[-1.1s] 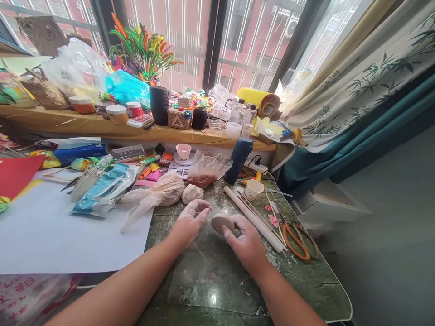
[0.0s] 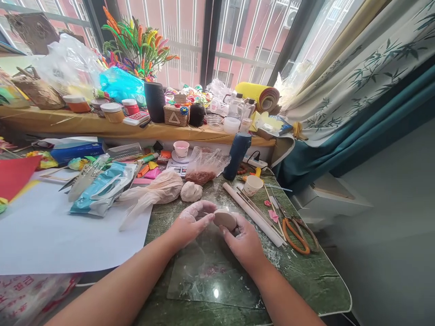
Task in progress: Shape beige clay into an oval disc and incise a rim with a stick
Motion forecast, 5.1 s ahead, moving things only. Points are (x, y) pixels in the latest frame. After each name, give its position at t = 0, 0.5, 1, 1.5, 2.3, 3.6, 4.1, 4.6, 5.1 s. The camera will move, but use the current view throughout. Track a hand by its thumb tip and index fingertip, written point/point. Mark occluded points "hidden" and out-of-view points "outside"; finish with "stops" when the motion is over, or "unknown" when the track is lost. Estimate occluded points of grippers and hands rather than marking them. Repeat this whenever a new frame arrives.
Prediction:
right hand: (223, 228)/(219, 219) (223, 229)/(221, 227) (222, 229)/(220, 228) (223, 227)/(221, 226) (224, 225)/(221, 221) (219, 230)/(217, 218) (220, 229)/(219, 215) (221, 229)/(219, 227) (222, 228)/(221, 227)

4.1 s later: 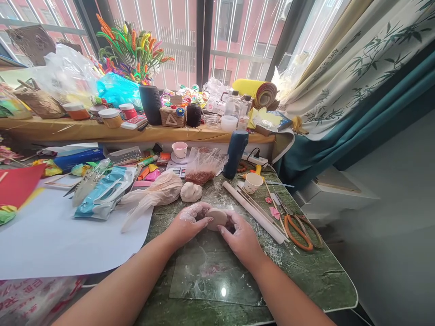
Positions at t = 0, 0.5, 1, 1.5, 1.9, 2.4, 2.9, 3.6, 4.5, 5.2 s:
left hand: (211, 221)/(214, 213) (211, 221)/(215, 213) (211, 220)/(214, 214) (211, 215)/(215, 209) (214, 225)/(218, 220) (212, 230)/(217, 225) (211, 229)/(216, 222) (209, 224)/(214, 215) (216, 230)/(217, 218) (210, 225)/(216, 219)
right hand: (219, 229)/(217, 215) (221, 229)/(219, 227) (221, 228)/(220, 227) (221, 230)/(220, 228) (216, 230)/(218, 232) (225, 228)/(221, 225) (224, 228)/(222, 220) (225, 227)/(223, 224) (221, 228)/(222, 230) (224, 228)/(223, 224)

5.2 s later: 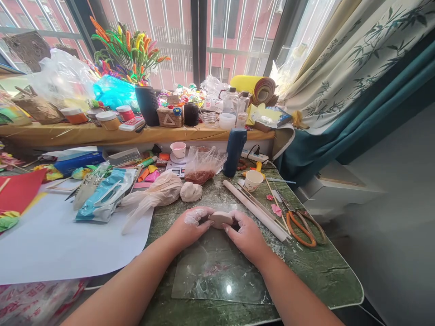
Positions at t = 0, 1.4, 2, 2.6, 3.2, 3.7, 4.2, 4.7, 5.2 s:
left hand: (210, 224)/(217, 219) (211, 220)/(213, 208) (215, 227)/(216, 211) (213, 227)/(217, 215) (215, 228)/(216, 211) (216, 227)/(219, 210) (214, 229)/(219, 219) (214, 226)/(217, 217) (216, 224)/(219, 223)
right hand: (225, 227)/(224, 223) (225, 224)/(223, 226) (223, 227)/(221, 228) (224, 227)/(222, 227) (227, 226)/(225, 221) (226, 227)/(222, 223) (226, 225)/(224, 214) (224, 228)/(221, 223) (223, 229)/(222, 230)

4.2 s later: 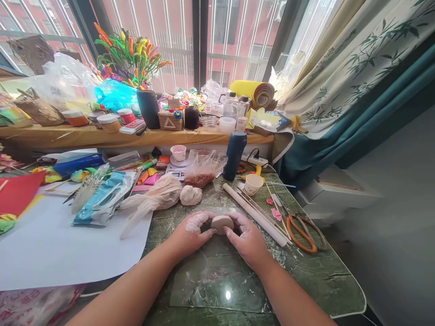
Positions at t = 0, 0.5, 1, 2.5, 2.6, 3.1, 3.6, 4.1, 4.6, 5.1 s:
left hand: (213, 232)/(219, 223) (213, 229)/(217, 221) (216, 227)/(218, 226) (219, 228)/(218, 227) (220, 229)/(218, 229) (220, 227)/(223, 222) (218, 223)/(222, 222) (213, 231)/(217, 229) (215, 230)/(217, 224) (211, 234)/(216, 228)
right hand: (226, 229)/(224, 218) (224, 232)/(221, 227) (223, 233)/(222, 233) (227, 224)/(224, 225) (226, 225)/(224, 226) (226, 225)/(220, 223) (227, 224)/(221, 222) (222, 231)/(221, 230) (224, 231)/(221, 230) (222, 233)/(221, 234)

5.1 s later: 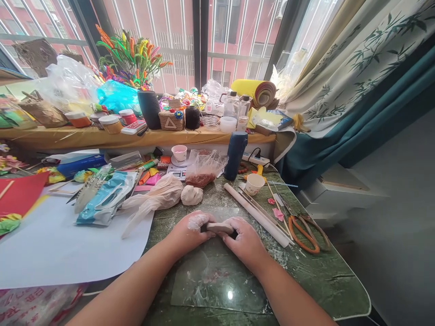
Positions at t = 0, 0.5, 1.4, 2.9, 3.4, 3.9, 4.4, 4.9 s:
left hand: (212, 235)/(217, 229) (212, 232)/(214, 231) (217, 230)/(216, 231) (213, 226)/(215, 216) stops

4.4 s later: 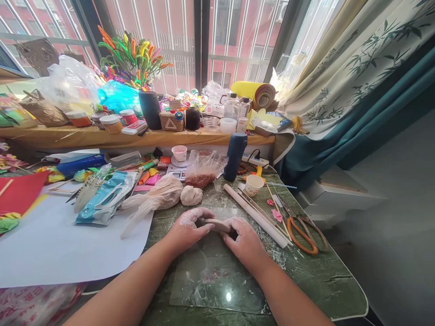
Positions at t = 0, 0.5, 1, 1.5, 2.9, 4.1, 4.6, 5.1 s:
left hand: (211, 227)/(215, 219) (210, 225)/(214, 219) (210, 228)/(215, 222) (210, 227)/(212, 224) (213, 232)/(216, 226) (218, 236)/(215, 233) (213, 231)/(217, 228) (211, 230)/(215, 222)

